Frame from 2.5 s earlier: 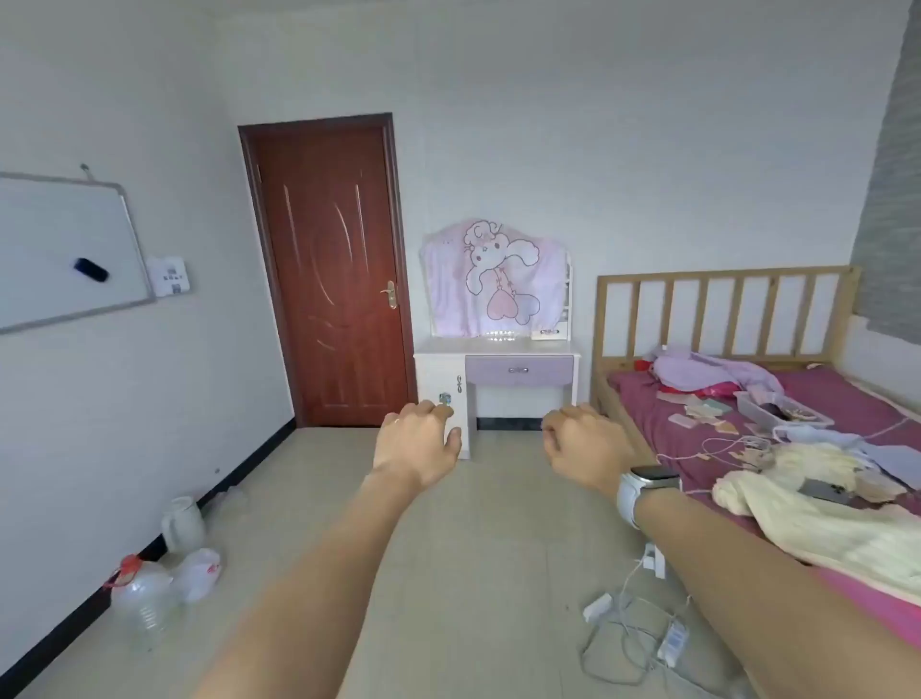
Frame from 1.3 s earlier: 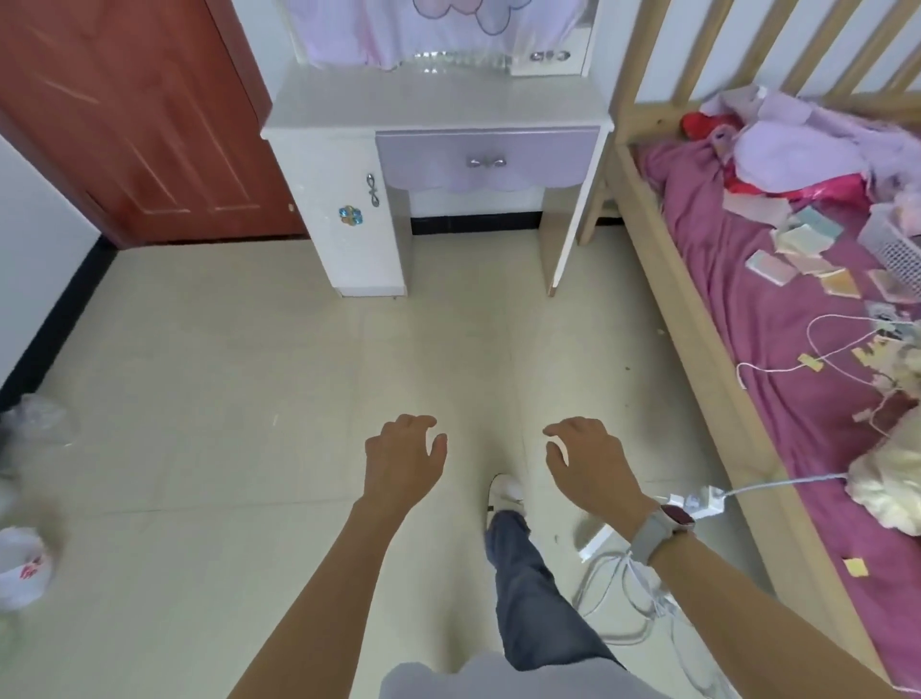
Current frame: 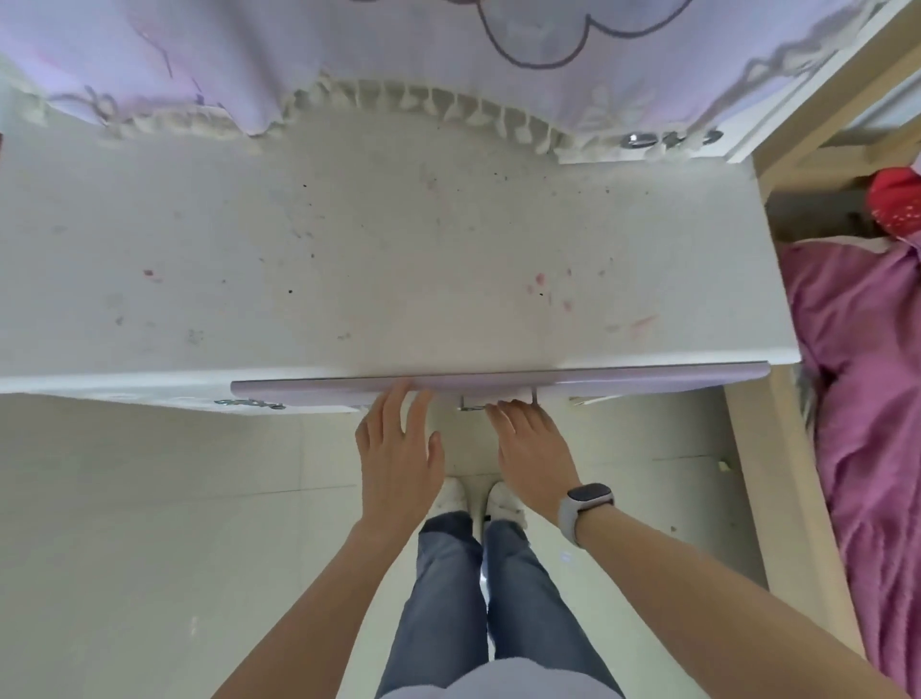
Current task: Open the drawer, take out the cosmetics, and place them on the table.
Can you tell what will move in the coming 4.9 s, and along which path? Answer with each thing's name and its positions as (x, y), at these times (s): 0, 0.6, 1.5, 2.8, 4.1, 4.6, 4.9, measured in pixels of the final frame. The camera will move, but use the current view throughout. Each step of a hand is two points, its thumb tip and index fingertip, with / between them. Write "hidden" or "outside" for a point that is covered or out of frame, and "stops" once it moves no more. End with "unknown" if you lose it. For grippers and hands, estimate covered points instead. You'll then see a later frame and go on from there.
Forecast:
lilac-fronted drawer: (498, 385) (497, 394) (498, 395) (509, 461) (500, 474) stops
small clear square compact: hidden hidden hidden (438, 459) (427, 451) (412, 444) (357, 371)
dark rectangular foundation bottle: hidden hidden hidden (472, 441) (483, 446) (532, 453) (478, 372)
yellow brush with light bristles: hidden hidden hidden (492, 421) (476, 426) (506, 429) (423, 346)
left hand: (429, 435)/(426, 394) (412, 415)/(412, 384) (416, 405)/(416, 389) (437, 507)/(432, 493) (408, 464)/(407, 456) (385, 452)/(391, 442) (324, 386)/(334, 378)
right hand: (513, 458)/(495, 420) (513, 445)/(494, 422) (550, 402)/(539, 386) (540, 489)/(539, 483) (500, 442)/(499, 424) (536, 428)/(532, 441) (501, 366)/(480, 361)

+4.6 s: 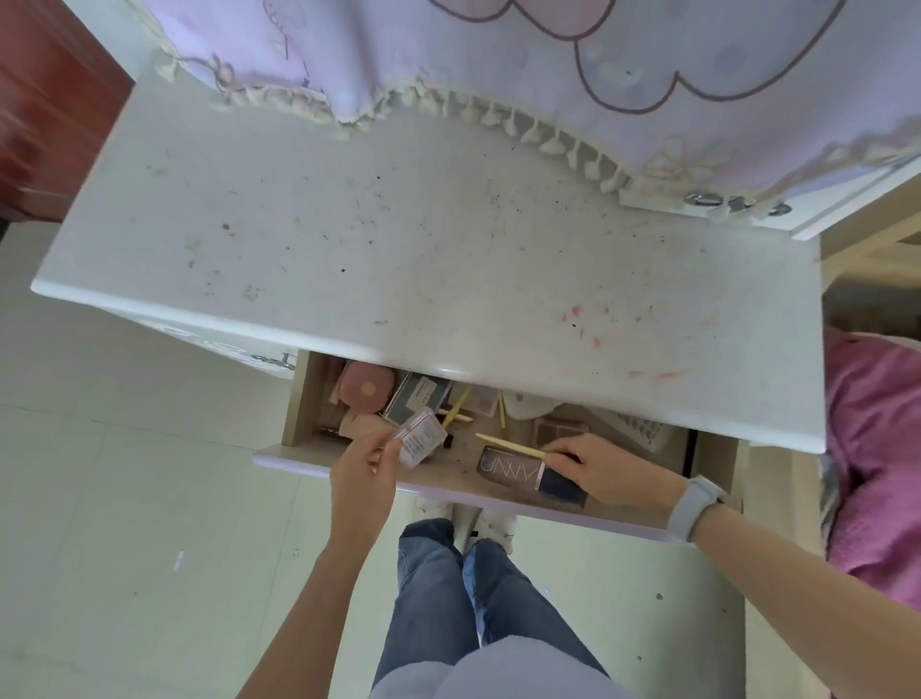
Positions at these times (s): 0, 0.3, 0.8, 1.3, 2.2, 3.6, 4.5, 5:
small clear square compact: (419, 437) (386, 357) (239, 187) (241, 158) (232, 153) stops
dark rectangular foundation bottle: (530, 474) (496, 384) (335, 202) (263, 144) (274, 145) stops
yellow brush with light bristles: (511, 445) (451, 349) (348, 180) (281, 121) (294, 166) stops
dark flat palette with label: (416, 396) (416, 396) (416, 396) (416, 396) (416, 396) (425, 407) (351, 241) (354, 161)
yellow brush with dark bristles: (455, 411) (455, 411) (455, 411) (455, 411) (455, 411) (464, 427) (416, 259) (384, 173)
left hand: (392, 438)/(400, 430) (353, 363)/(363, 358) (213, 189)/(214, 191) (215, 155)/(213, 161) (269, 218)/(276, 202) (422, 417)/(412, 418) (336, 250)/(349, 243) (345, 192)/(335, 159)
right hand: (540, 451)/(533, 463) (519, 384)/(500, 374) (342, 206)/(362, 188) (264, 149)/(293, 134) (332, 221)/(326, 205) (456, 433)/(449, 440) (411, 272)/(411, 281) (381, 182)/(378, 178)

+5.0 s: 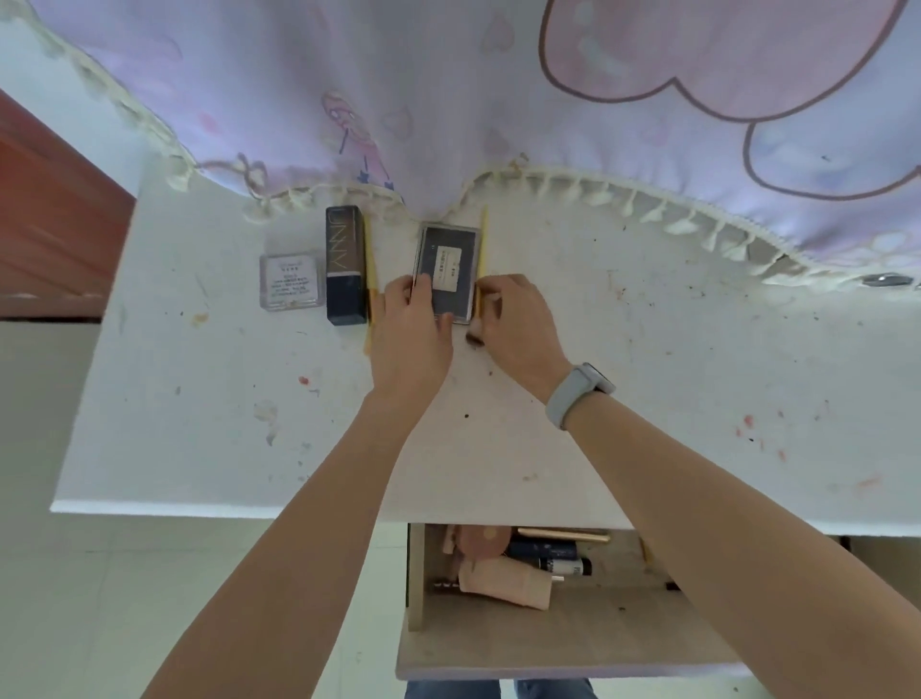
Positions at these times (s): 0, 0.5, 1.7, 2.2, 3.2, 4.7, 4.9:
peach cosmetic tube: (505, 582) (505, 582) (520, 597) (515, 584) (547, 336) (534, 269) (534, 269)
navy tube and small black-and-white tube: (548, 555) (548, 555) (546, 558) (548, 568) (591, 316) (579, 270) (579, 270)
beige bottle with black cap: (800, 567) (800, 567) (800, 567) (800, 567) (800, 567) (800, 567) (779, 557)
left hand: (443, 309)/(420, 269) (504, 501)/(506, 470) (519, 600)/(520, 568) (511, 591)/(505, 559) (553, 300)/(526, 281) (722, 584)/(707, 567) (699, 563)/(667, 545)
right hand: (491, 295)/(476, 285) (564, 472)/(535, 456) (581, 554)/(576, 555) (581, 562)/(586, 569) (587, 332)/(590, 340) (840, 595)/(810, 575) (810, 572)/(786, 532)

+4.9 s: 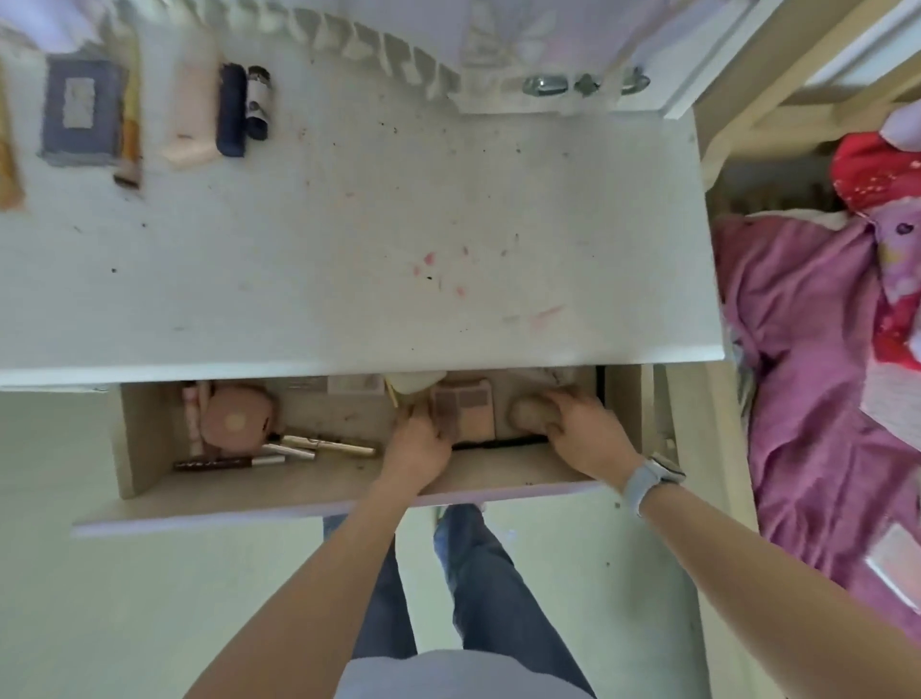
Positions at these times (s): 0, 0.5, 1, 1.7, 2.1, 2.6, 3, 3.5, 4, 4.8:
brown eyeshadow palette: (463, 411) (477, 412) (464, 417) (328, 167) (335, 147) (331, 135) stops
beige bottle with black cap: (534, 414) (531, 421) (525, 413) (395, 174) (402, 141) stops
pair of black makeup pencils: (501, 442) (501, 442) (501, 442) (501, 442) (501, 442) (501, 442) (501, 442) (486, 445) (443, 453) (446, 432)
gold tube and thin yellow brush: (328, 445) (328, 445) (328, 445) (328, 445) (328, 445) (328, 445) (328, 445) (328, 445) (348, 441) (352, 411)
left hand: (447, 423)/(433, 414) (462, 418)/(456, 411) (444, 416)/(435, 389) (288, 153)/(290, 145) (347, 218)/(334, 166) (346, 208)/(332, 162) (422, 427)/(437, 414) (403, 407)/(388, 408) (351, 425)/(356, 425) (340, 421)/(341, 413)
right hand: (551, 422)/(543, 390) (529, 430)/(536, 399) (517, 433)/(516, 396) (376, 139)/(404, 180) (408, 108)/(411, 149) (418, 152)/(429, 125) (516, 405)/(496, 396) (524, 439)/(525, 437) (471, 447)/(470, 448) (473, 436)/(475, 457)

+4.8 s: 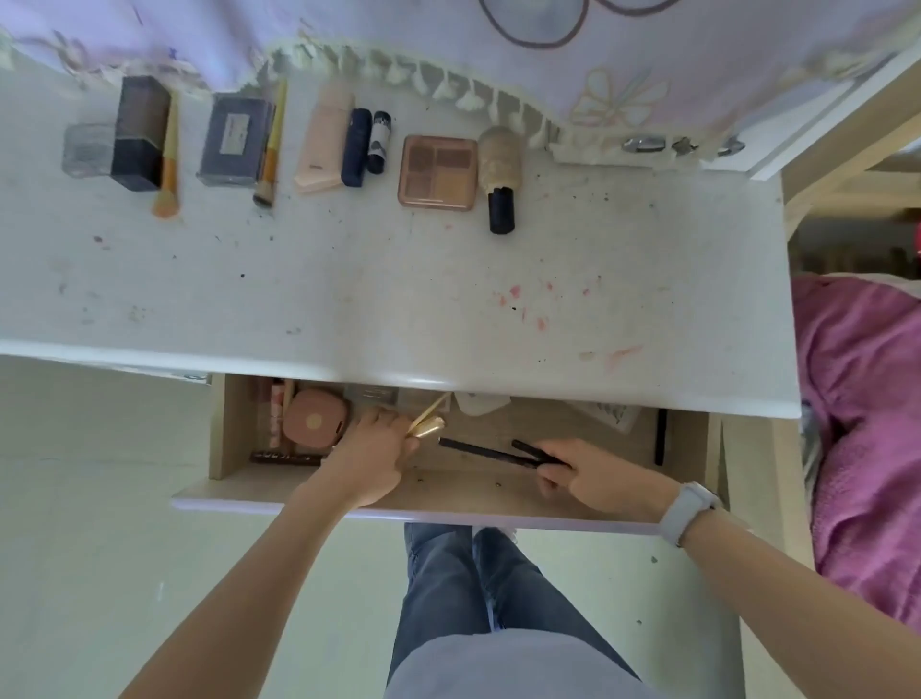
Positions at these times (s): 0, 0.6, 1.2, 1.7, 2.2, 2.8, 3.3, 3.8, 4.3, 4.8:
pair of black makeup pencils: (511, 455) (632, 238) (552, 255) (559, 224) (419, 240) (383, 239) stops
gold tube and thin yellow brush: (424, 424) (427, 258) (399, 242) (387, 208) (354, 213) (355, 238) stops
white oval bottle: (482, 404) (482, 404) (482, 404) (482, 404) (482, 404) (482, 404) (482, 404) (482, 404) (487, 424) (489, 454)
long black makeup pencil: (661, 437) (661, 437) (661, 437) (661, 437) (661, 437) (661, 437) (661, 437) (661, 437) (644, 419) (636, 437)
left hand: (411, 432)/(410, 424) (432, 285)/(450, 284) (420, 236)/(413, 240) (401, 213)/(388, 207) (359, 225)/(346, 219) (374, 273)/(366, 239) (397, 307)/(388, 271) (504, 465)/(505, 417) (486, 452)/(484, 419) (494, 465)/(478, 434)
right hand: (537, 463)/(538, 483) (590, 229)/(600, 274) (537, 228)/(522, 236) (536, 220)/(558, 191) (408, 248)/(421, 192) (415, 278)/(395, 238) (459, 324)/(442, 291) (634, 462)/(637, 442) (620, 459)/(638, 435) (626, 452)/(626, 463)

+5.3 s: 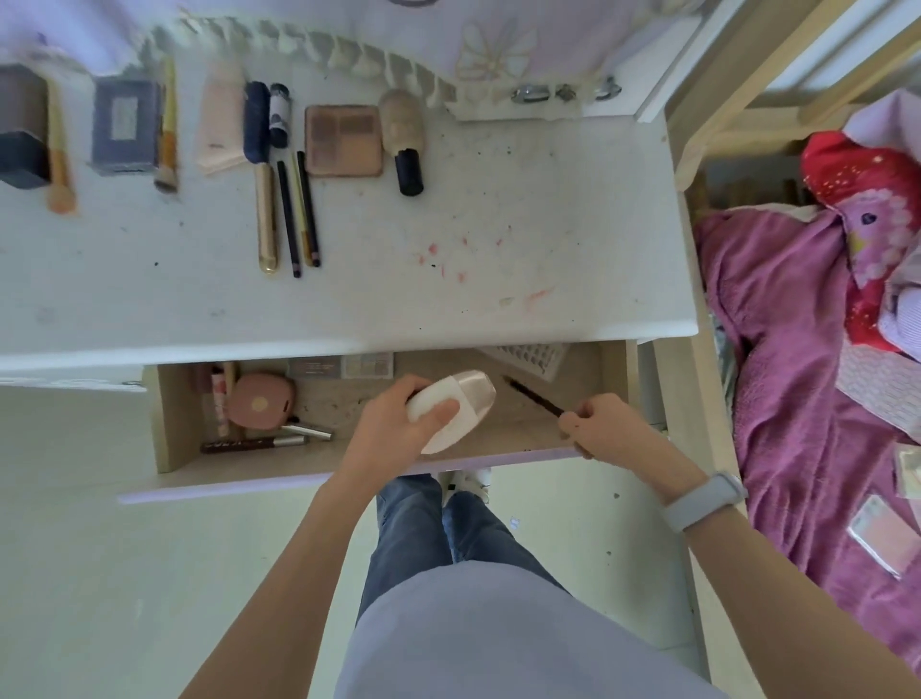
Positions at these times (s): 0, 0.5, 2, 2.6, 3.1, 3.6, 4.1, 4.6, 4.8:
white oval bottle: (450, 409) (318, 278) (221, 228) stops
long black makeup pencil: (540, 399) (441, 278) (323, 226) stops
pink rounded compact: (259, 401) (259, 401) (264, 392) (299, 410) (318, 417) (363, 257) (387, 223) stops
clear eyeshadow palette: (367, 366) (367, 366) (350, 362) (384, 408) (386, 420) (434, 255) (462, 224) stops
left hand: (451, 396)/(439, 387) (307, 273)/(294, 263) (309, 417)/(276, 386) (310, 429)/(266, 401) (318, 418)/(286, 390) (362, 255)/(324, 236) (375, 218)/(341, 206) (360, 418)/(363, 410) (343, 448)/(338, 451)
right hand: (563, 420)/(570, 446) (480, 316)/(463, 329) (374, 402)/(351, 365) (394, 413)/(384, 378) (387, 404)/(378, 392) (448, 233)/(444, 229) (479, 216)/(490, 190) (450, 392)/(432, 382) (419, 409)/(402, 384)

